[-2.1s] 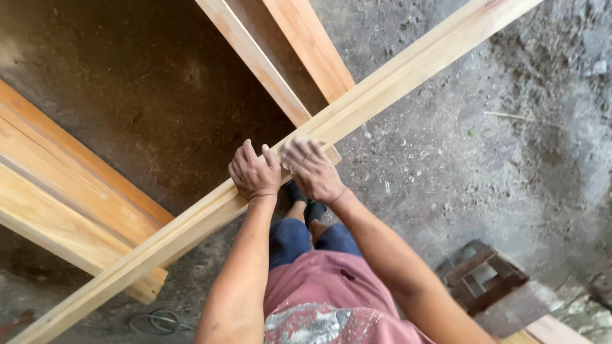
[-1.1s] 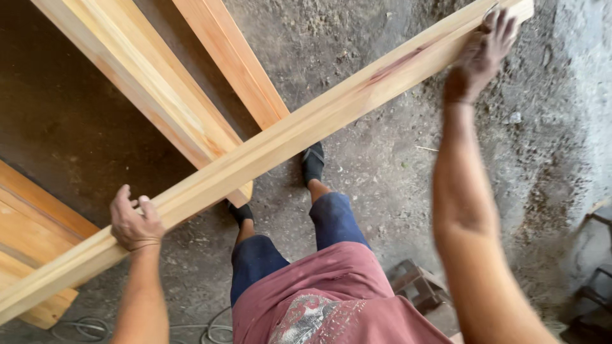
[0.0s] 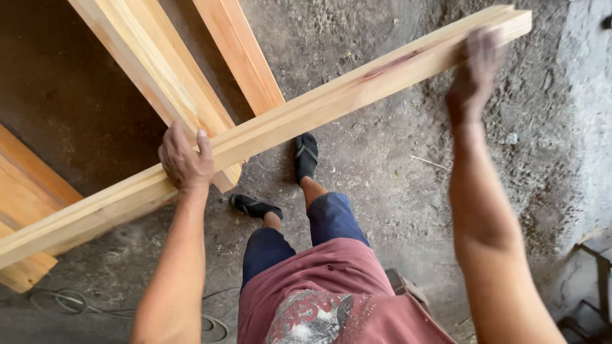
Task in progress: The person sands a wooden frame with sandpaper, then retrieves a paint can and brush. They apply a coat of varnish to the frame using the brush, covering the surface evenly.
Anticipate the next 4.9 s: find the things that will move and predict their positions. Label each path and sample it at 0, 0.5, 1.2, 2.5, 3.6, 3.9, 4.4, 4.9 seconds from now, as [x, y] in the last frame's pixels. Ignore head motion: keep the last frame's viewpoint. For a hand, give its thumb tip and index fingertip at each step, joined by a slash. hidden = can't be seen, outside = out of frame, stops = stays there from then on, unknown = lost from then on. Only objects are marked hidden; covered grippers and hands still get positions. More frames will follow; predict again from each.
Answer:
folded piece of sandpaper: [480, 43] [449, 49] [219, 148] outside outside outside outside outside
left hand: [201, 129]/[175, 119] [200, 137]/[181, 123] [160, 192]/[133, 187] [142, 328]/[141, 327] outside outside outside outside
right hand: [470, 50]/[469, 28] [440, 60]/[434, 43] [225, 169]/[209, 155] outside outside outside outside outside

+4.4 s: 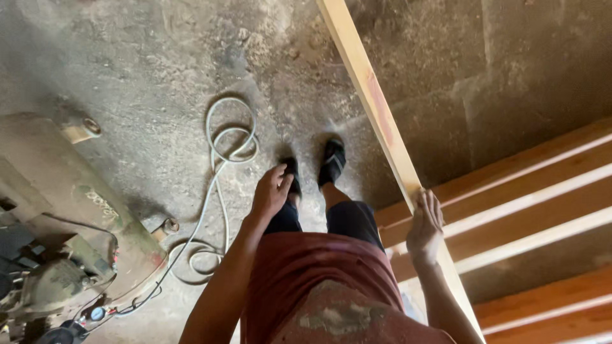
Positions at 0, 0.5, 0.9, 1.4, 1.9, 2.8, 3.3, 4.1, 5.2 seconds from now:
long pale wooden board: [449, 272] [449, 272] [449, 272] [449, 272] [449, 272] [449, 272] [449, 272] [449, 272] [426, 214]
folded piece of sandpaper: [425, 199] [442, 168] [441, 179] [444, 176] [443, 176] [441, 178] [440, 177] [444, 145] [426, 168]
left hand: [294, 179]/[287, 168] [288, 132]/[284, 123] [374, 97]/[395, 54] [370, 96]/[394, 62] [371, 95]/[398, 48] [350, 85]/[376, 83] [339, 80]/[358, 45] [307, 13]/outside outside/[327, 28]
right hand: [422, 209]/[425, 193] [442, 166]/[438, 159] [440, 184]/[441, 178] [441, 181]/[443, 174] [440, 180]/[440, 176] [440, 184]/[439, 177] [439, 185]/[439, 177] [439, 155]/[439, 139] [418, 189]/[424, 174]

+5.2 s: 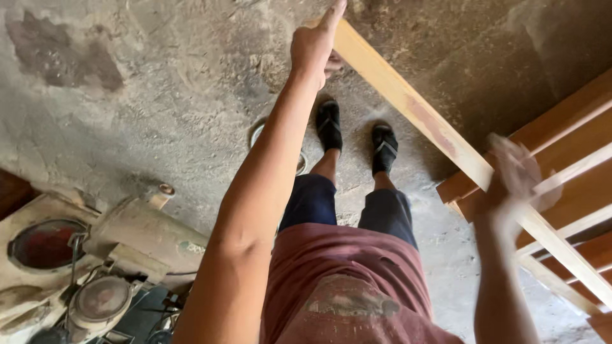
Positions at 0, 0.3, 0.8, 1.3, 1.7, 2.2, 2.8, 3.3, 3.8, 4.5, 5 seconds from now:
long pale wooden board: [526, 218] [496, 203] [478, 221] [465, 203] [459, 194] [508, 219] [508, 219] [508, 219] [508, 219] [508, 219] hidden
folded piece of sandpaper: [504, 148] [558, 268] [488, 261] [483, 247] [480, 243] [475, 259] outside outside outside outside outside
left hand: [339, 15]/[337, 43] [326, 38]/[318, 38] [292, 71]/[290, 61] [289, 64]/[290, 58] [288, 74]/[294, 71] [374, 204]/[374, 198] [477, 247]/[463, 234] [533, 247]/[547, 242] [506, 301]/[513, 294] outside outside
right hand: [502, 176]/[503, 155] [567, 269]/[564, 255] [506, 246]/[509, 234] [507, 258]/[503, 244] [506, 256]/[498, 244] [475, 265]/[469, 259] outside outside outside outside outside

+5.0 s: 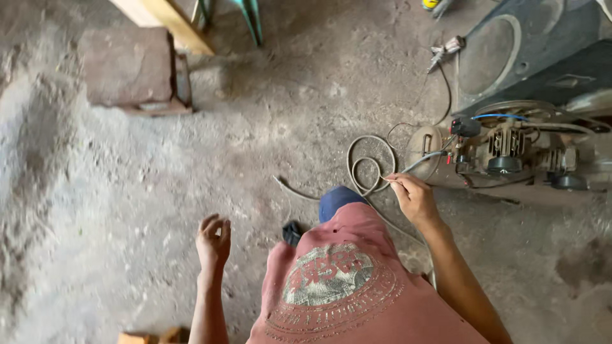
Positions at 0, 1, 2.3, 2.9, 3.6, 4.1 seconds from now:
folded piece of sandpaper: [388, 179] [422, 12] [524, 160] hidden hidden hidden
left hand: [225, 223]/[222, 215] [279, 12]/[278, 7] outside outside outside [421, 17]/[422, 24]
right hand: [394, 182]/[390, 178] [428, 6]/[429, 5] [524, 155]/[532, 158] outside outside/[422, 3] [352, 67]/[348, 69]

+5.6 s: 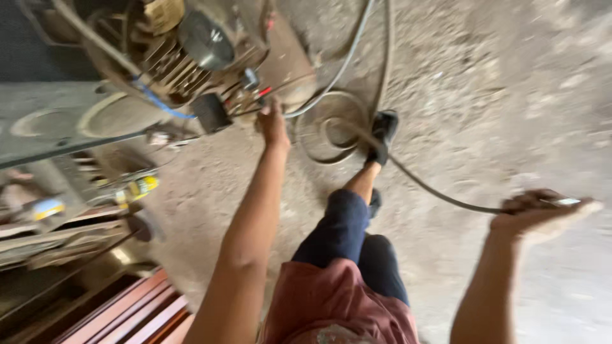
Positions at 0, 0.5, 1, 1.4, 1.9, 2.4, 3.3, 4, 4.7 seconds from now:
grey air hose: [382, 148] [381, 84] [423, 71] [485, 69] [490, 109] [477, 115] [378, 119] [382, 124] [333, 146]
left hand: [273, 96]/[266, 102] [269, 84]/[261, 106] [297, 84]/[283, 107] outside [489, 133]/[471, 122] outside [277, 92]/[273, 87] [339, 239]/[335, 231] outside
right hand: [589, 212]/[538, 205] outside outside outside outside outside [391, 184]/[411, 198] [435, 98]/[439, 94] [261, 257]/[262, 245]

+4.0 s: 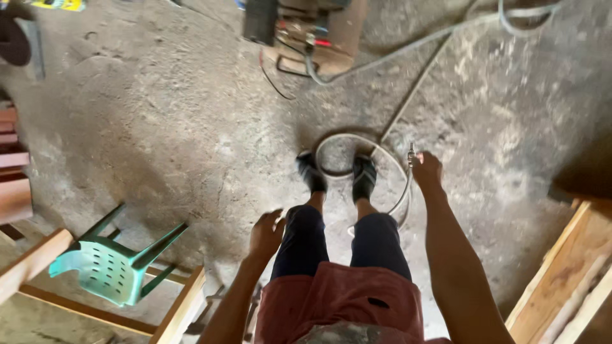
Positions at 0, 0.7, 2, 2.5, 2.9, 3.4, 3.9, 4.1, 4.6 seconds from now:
grey air hose: [359, 143] [308, 130] [308, 130] [308, 130] hidden hidden hidden hidden hidden
small yellow-handled paintbrush: hidden outside outside outside outside outside [45, 11] [40, 17] [33, 15]
left hand: [283, 219]/[282, 210] [128, 300]/[133, 309] outside [40, 19]/[45, 22] outside outside [47, 9]/[50, 6] outside outside
right hand: [413, 160]/[416, 159] [212, 199]/[217, 188] outside [28, 28]/[32, 27] [36, 23]/[37, 19] [42, 23]/[40, 16] [45, 12]/[45, 10] [42, 8]/[41, 9] [37, 10]/[36, 8]

